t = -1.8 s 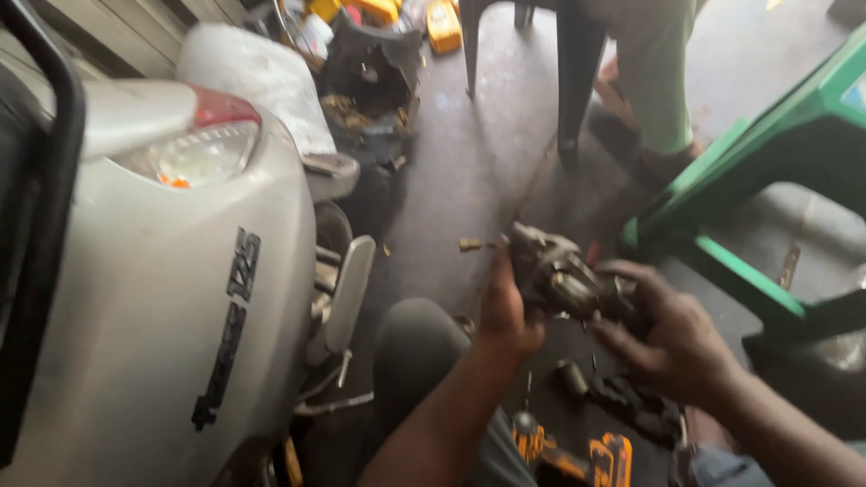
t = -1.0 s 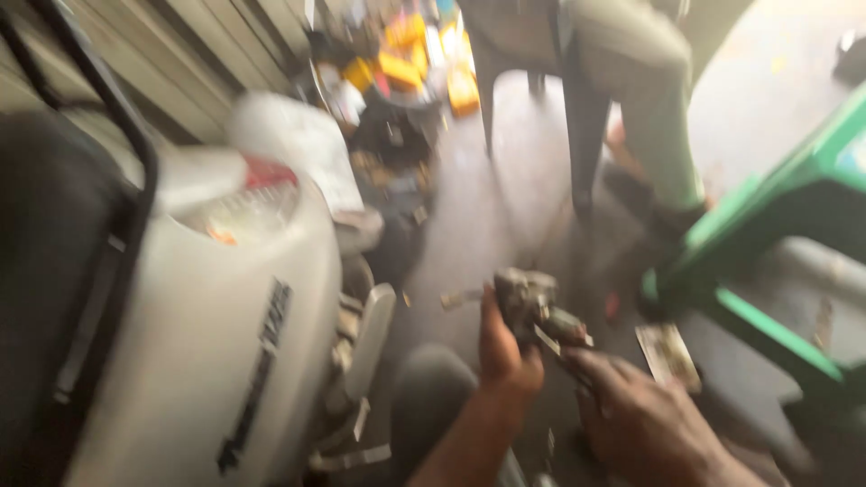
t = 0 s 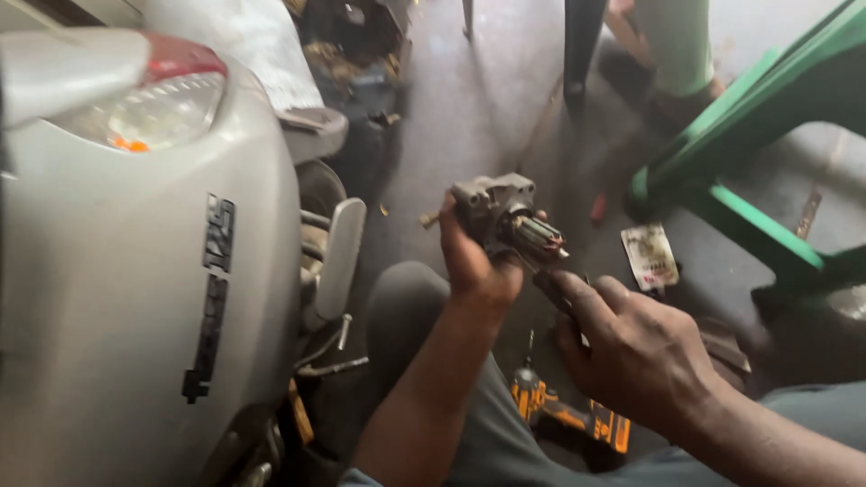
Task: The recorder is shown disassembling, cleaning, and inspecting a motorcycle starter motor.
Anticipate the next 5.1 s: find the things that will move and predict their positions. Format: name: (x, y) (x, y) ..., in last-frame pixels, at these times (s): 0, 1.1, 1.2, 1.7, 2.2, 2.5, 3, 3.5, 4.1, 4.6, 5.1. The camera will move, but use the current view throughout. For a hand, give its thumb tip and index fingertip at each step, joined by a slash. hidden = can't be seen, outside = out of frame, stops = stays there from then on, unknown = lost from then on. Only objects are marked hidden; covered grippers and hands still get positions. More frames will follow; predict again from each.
starter motor body with armature and cable: (503, 216) (504, 211) (505, 211) (510, 214) (531, 216) (525, 222) (526, 224) (527, 225) (521, 222) (518, 225) (478, 207)
black-handled screwdriver: (549, 287) (535, 265) (535, 265) (540, 266) (553, 262) (547, 266) (545, 266) (542, 264) (537, 266) (541, 271) (548, 268)
left hand: (447, 195)/(489, 182) (443, 190)/(488, 180) (444, 189)/(491, 179) (455, 191)/(494, 185) (481, 186)/(515, 190) (482, 185)/(511, 190) (484, 191)/(506, 196) (489, 194)/(512, 200) (479, 191)/(502, 200) (477, 196)/(500, 203) (423, 189)/(450, 176)
right hand: (562, 326)/(554, 270) (544, 312)/(543, 266) (543, 309)/(536, 265) (551, 311)/(542, 262) (570, 312)/(555, 260) (567, 314)/(548, 264) (568, 310)/(545, 260) (564, 313)/(546, 263) (559, 307)/(541, 266) (556, 299)/(545, 271) (565, 297)/(560, 251)

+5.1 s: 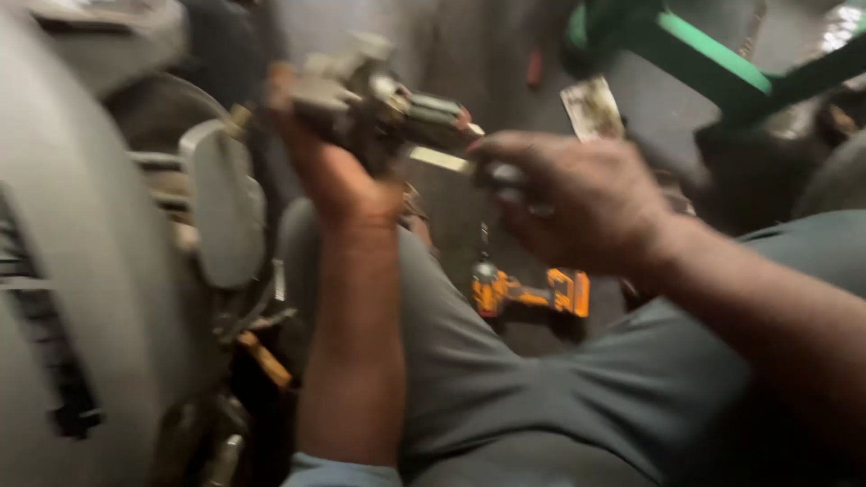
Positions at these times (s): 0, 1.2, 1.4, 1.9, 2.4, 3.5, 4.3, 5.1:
starter motor body with armature and cable: (368, 106) (421, 170) (432, 179) (483, 183) (489, 195) (447, 235) (458, 225) (505, 236)
black-handled screwdriver: (476, 169) (561, 248) stops
dark dirty rag: hidden (590, 195) (625, 92) (491, 88) (514, 52) (574, 26) (577, 22) (512, 86)
left hand: (277, 95)/(319, 65) (317, 97)/(410, 36) (330, 102)/(437, 36) (401, 107)/(478, 53) (430, 151)/(452, 85) (354, 161)/(429, 79) (366, 146)/(430, 50) (458, 160)/(517, 93)
right hand: (499, 206)/(483, 149) (616, 155)/(597, 155) (677, 39)/(643, 47) (498, 132)/(480, 90) (521, 51)/(530, 31) (623, 5)/(583, 3) outside (521, 31)/(506, 48)

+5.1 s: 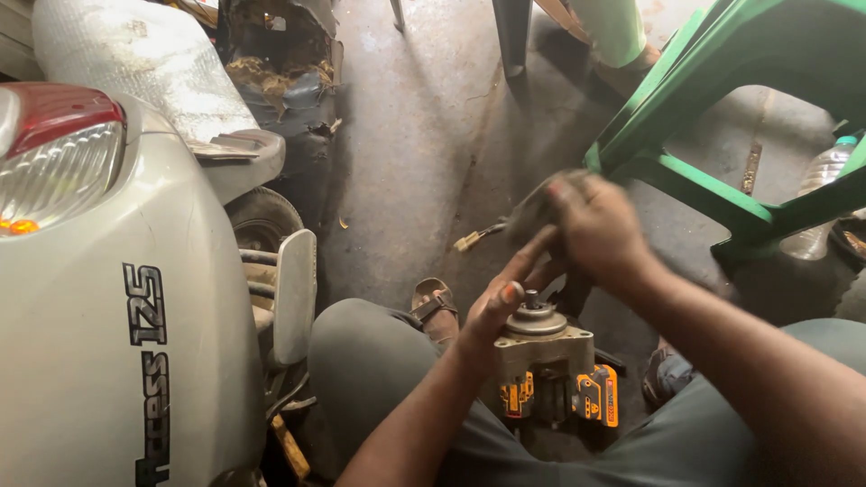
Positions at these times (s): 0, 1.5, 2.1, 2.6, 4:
starter motor body with armature and cable: (543, 352) (515, 343) (561, 351) (452, 278) (488, 250)
cylindrical metal motor casing: (561, 336) (561, 336) (561, 336) (561, 336) (559, 195)
dark dirty rag: (548, 223) (624, 184) (521, 242) (626, 210) (583, 297)
left hand: (506, 288)/(552, 231) (445, 261)/(535, 226) (498, 255)/(575, 247) (382, 237)/(451, 226) (423, 225)/(478, 211)
right hand: (555, 184)/(543, 194) (639, 140)/(611, 132) (493, 238)/(480, 215) (626, 187)/(650, 194) (623, 207)/(619, 183)

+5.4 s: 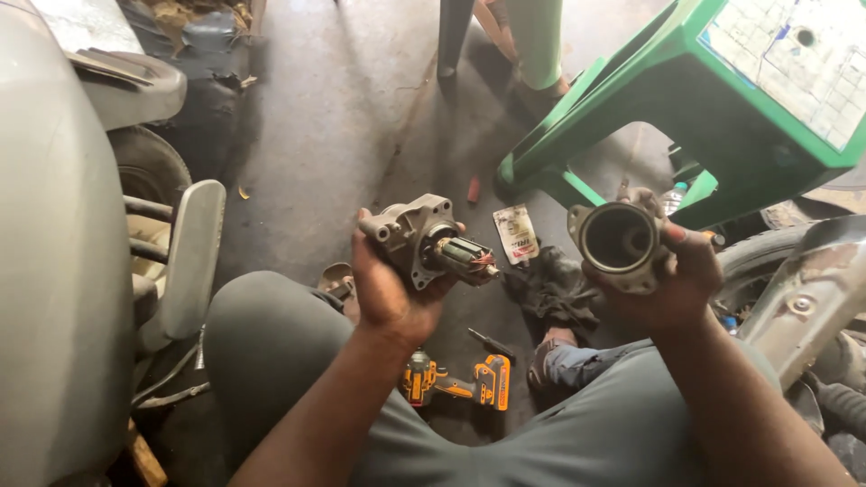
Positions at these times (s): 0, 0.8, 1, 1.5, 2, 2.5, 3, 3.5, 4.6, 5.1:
starter motor body with armature and cable: (422, 241) (427, 248) (405, 252) (408, 253) (406, 246) (417, 246) (414, 250) (435, 256) (462, 257) (461, 259)
cylindrical metal motor casing: (621, 243) (618, 244) (622, 238) (606, 282) (604, 239) (610, 239) (594, 274) (549, 294) (498, 293) (493, 295)
left hand: (356, 216)/(425, 203) (362, 218)/(430, 205) (338, 227)/(408, 212) (342, 223)/(406, 211) (344, 220)/(426, 208) (327, 214)/(426, 205) (328, 217)/(416, 209) (367, 223)/(442, 225) (427, 235)/(458, 239) (428, 237)/(459, 239)
right hand: (677, 225)/(630, 202) (573, 249)/(543, 226) (655, 240)/(631, 211) (660, 241)/(614, 222) (657, 218)/(629, 220) (611, 266)/(617, 205) (609, 290)/(595, 231) (544, 313)/(537, 253) (496, 307)/(495, 256) (492, 310)/(491, 258)

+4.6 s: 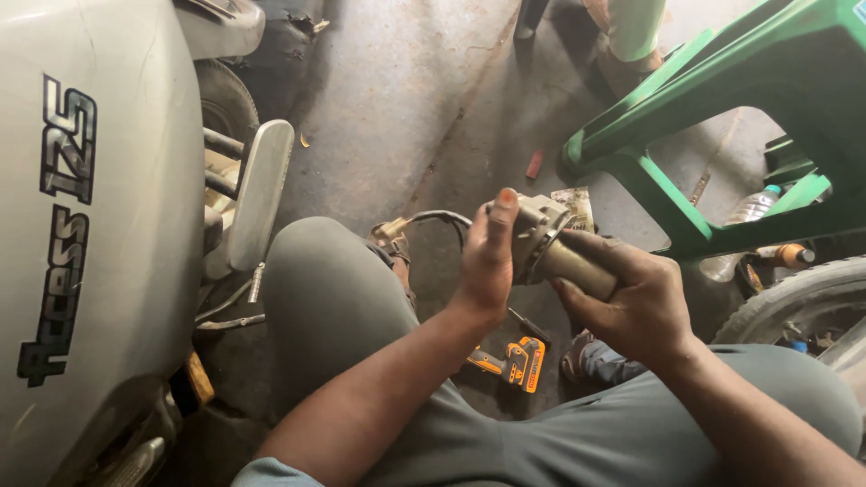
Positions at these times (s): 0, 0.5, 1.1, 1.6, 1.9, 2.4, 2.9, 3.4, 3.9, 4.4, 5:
cylindrical metal motor casing: (576, 265) (571, 267) (571, 267) (564, 268) (557, 265) (570, 266) (581, 275) (579, 282) (577, 269) (575, 266) (567, 275)
left hand: (500, 199)/(527, 209) (501, 200)/(528, 209) (504, 202)/(524, 208) (509, 199)/(521, 206) (501, 190)/(521, 200) (494, 201)/(522, 204) (522, 215)/(530, 202) (524, 222)/(533, 209) (505, 223)/(525, 202) (482, 228)/(495, 218) (501, 222)/(516, 209)
right hand: (559, 283)/(568, 231) (554, 285)/(563, 232) (549, 280)/(561, 229) (545, 280)/(555, 230) (542, 283)/(560, 235) (556, 284)/(579, 231) (562, 290)/(582, 234) (562, 293)/(586, 243) (559, 287)/(581, 231) (558, 290)/(577, 229) (545, 298)/(569, 235)

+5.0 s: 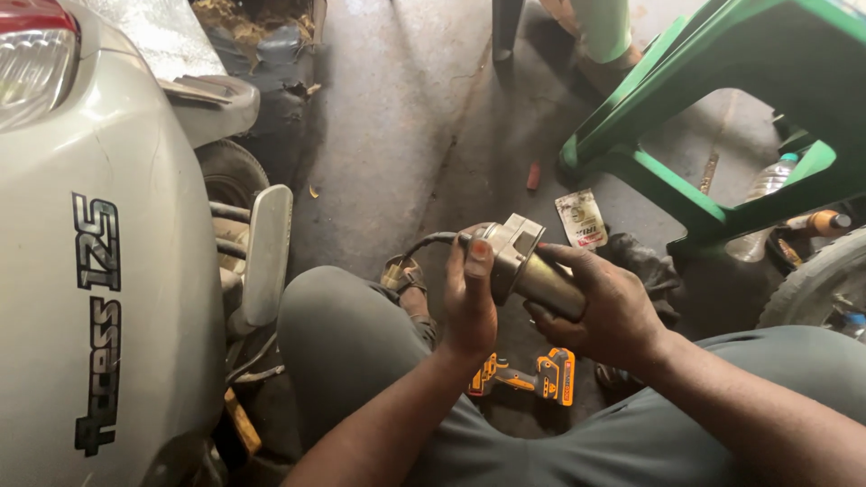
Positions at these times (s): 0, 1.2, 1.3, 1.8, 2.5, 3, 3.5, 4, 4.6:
starter motor body with armature and cable: (509, 249) (510, 251) (510, 249) (503, 253) (508, 248) (532, 249) (539, 248) (530, 248) (522, 249)
cylindrical metal motor casing: (551, 285) (549, 290) (550, 290) (555, 276) (546, 284) (549, 308) (567, 310) (545, 305) (552, 307)
left hand: (472, 247)/(493, 230) (477, 244)/(499, 235) (477, 241)/(500, 234) (466, 236)/(500, 228) (478, 240)/(521, 237) (513, 247)/(549, 235) (537, 259)/(562, 246) (512, 250)/(558, 246) (502, 251)/(544, 247)
right hand: (534, 311)/(545, 247) (535, 316)/(546, 255) (536, 314)/(546, 254) (537, 302)/(546, 242) (595, 279)/(591, 230) (584, 261)/(565, 242) (586, 256)/(564, 245) (584, 243)/(554, 236) (547, 356)/(567, 284)

